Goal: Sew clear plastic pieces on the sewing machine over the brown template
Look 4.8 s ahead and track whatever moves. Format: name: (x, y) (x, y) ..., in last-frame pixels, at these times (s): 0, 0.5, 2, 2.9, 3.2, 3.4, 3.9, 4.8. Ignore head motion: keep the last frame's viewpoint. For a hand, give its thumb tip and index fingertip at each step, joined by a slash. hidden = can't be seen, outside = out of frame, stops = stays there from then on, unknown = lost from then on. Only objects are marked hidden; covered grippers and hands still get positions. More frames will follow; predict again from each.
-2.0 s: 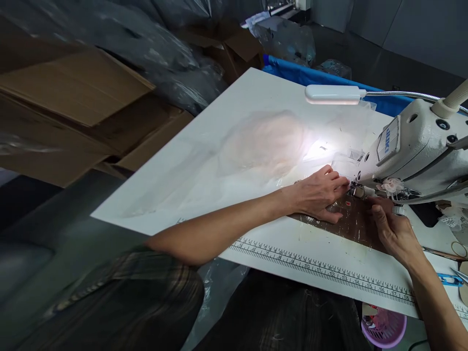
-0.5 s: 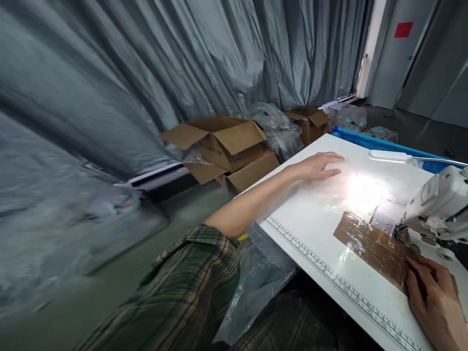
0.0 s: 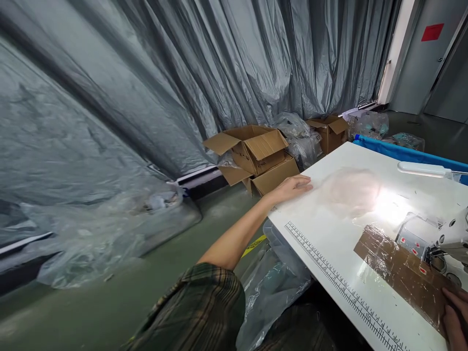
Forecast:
clear plastic piece: (310, 187) (323, 194) (407, 266) (397, 252) (404, 254) (404, 267) (414, 256) (412, 259)
left hand: (313, 187)/(312, 185) (335, 193)/(325, 195) (419, 299)/(426, 274) (410, 223)/(425, 230) (409, 244)/(422, 251) (412, 271)/(415, 273) (418, 267)/(411, 268) (415, 267)/(407, 269)

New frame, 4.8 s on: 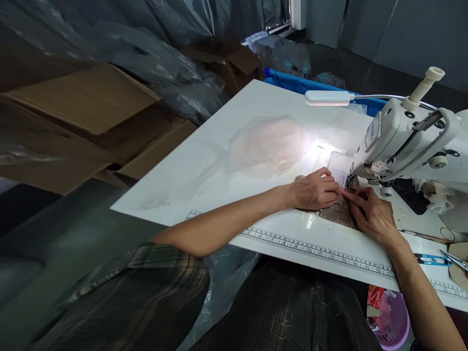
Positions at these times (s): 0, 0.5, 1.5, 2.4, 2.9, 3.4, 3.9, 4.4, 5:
left hand: (338, 198)/(334, 202) (339, 198)/(338, 201) (341, 201)/(339, 201) (339, 200)/(336, 198) (338, 195)/(339, 190) (341, 187)/(345, 185) (339, 190)/(344, 187) stops

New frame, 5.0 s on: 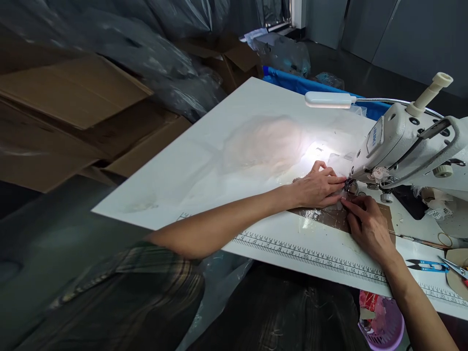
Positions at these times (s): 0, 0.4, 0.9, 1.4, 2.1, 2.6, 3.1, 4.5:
clear plastic piece: (337, 192) (337, 192) (337, 191) (339, 188) (338, 189) (338, 182) (337, 180) (331, 170)
left hand: (342, 195)/(343, 190) (341, 195)/(344, 188) (341, 195)/(345, 189) (340, 198)/(342, 193) (333, 211)/(332, 211) (332, 212)/(332, 207) (332, 211)/(334, 202) (342, 208)/(345, 184)
right hand: (351, 210)/(340, 200) (350, 211)/(340, 200) (350, 211)/(339, 200) (350, 211)/(340, 200) (350, 210)/(340, 199) (350, 210)/(341, 196) (349, 207)/(342, 193) (368, 219)/(365, 206)

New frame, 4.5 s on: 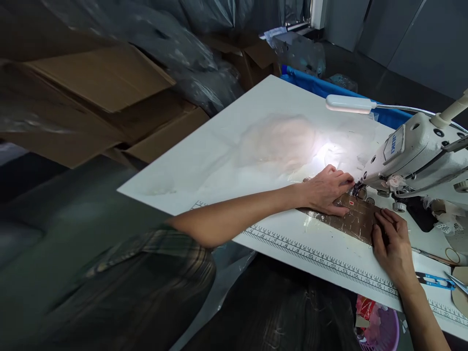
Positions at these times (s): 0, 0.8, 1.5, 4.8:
blue thread snips: (434, 281) (429, 278) (421, 262) (400, 225)
clear plastic piece: (341, 174) (328, 186) (322, 190) hidden
left hand: (349, 212)/(354, 188) (329, 215)/(335, 195) (321, 213)/(329, 200) (232, 112)/(236, 87)
right hand: (375, 226)/(372, 212) (428, 281)/(429, 261) (423, 279)/(430, 272) unknown

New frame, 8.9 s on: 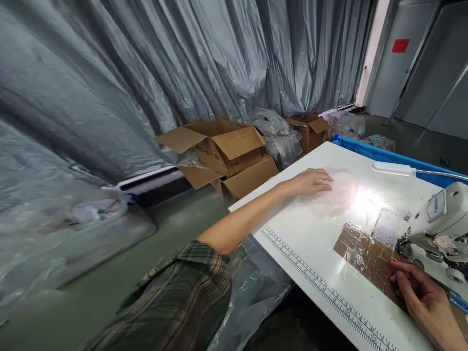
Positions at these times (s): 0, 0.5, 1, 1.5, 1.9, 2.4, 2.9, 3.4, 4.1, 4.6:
clear plastic piece: hidden (359, 239) (376, 264) (378, 264) (382, 268) (378, 264) stops
left hand: (330, 189)/(332, 184) (338, 192)/(336, 197) (387, 260)/(396, 261) (392, 269)/(390, 265) (399, 274)/(396, 271) (398, 280)/(393, 282) (390, 289)/(387, 290) (388, 303)/(387, 284) (393, 289)/(385, 282) (391, 288)/(384, 284)

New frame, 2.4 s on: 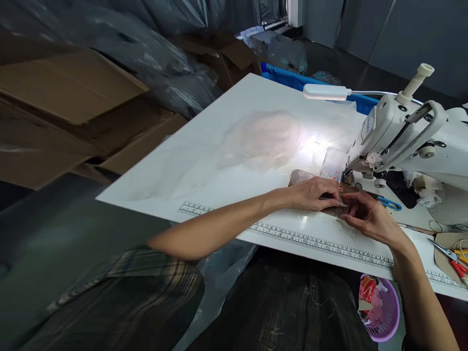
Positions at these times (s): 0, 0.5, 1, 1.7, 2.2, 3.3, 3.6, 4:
clear plastic piece: (325, 198) (324, 199) (325, 201) (325, 198) (325, 198) (314, 191) (318, 192) (320, 195)
left hand: (341, 205)/(338, 208) (336, 213)/(334, 215) (335, 223)/(334, 211) (338, 212)/(332, 210) (337, 212)/(331, 211) (321, 172)/(322, 170) (323, 180)/(317, 172) (330, 190)/(323, 186)
right hand: (344, 215)/(340, 199) (343, 208)/(338, 208) (354, 201)/(354, 207) (358, 224)/(354, 220) (346, 205)/(348, 211) (346, 230)/(340, 237) (344, 197)/(343, 205) (339, 200)/(336, 194)

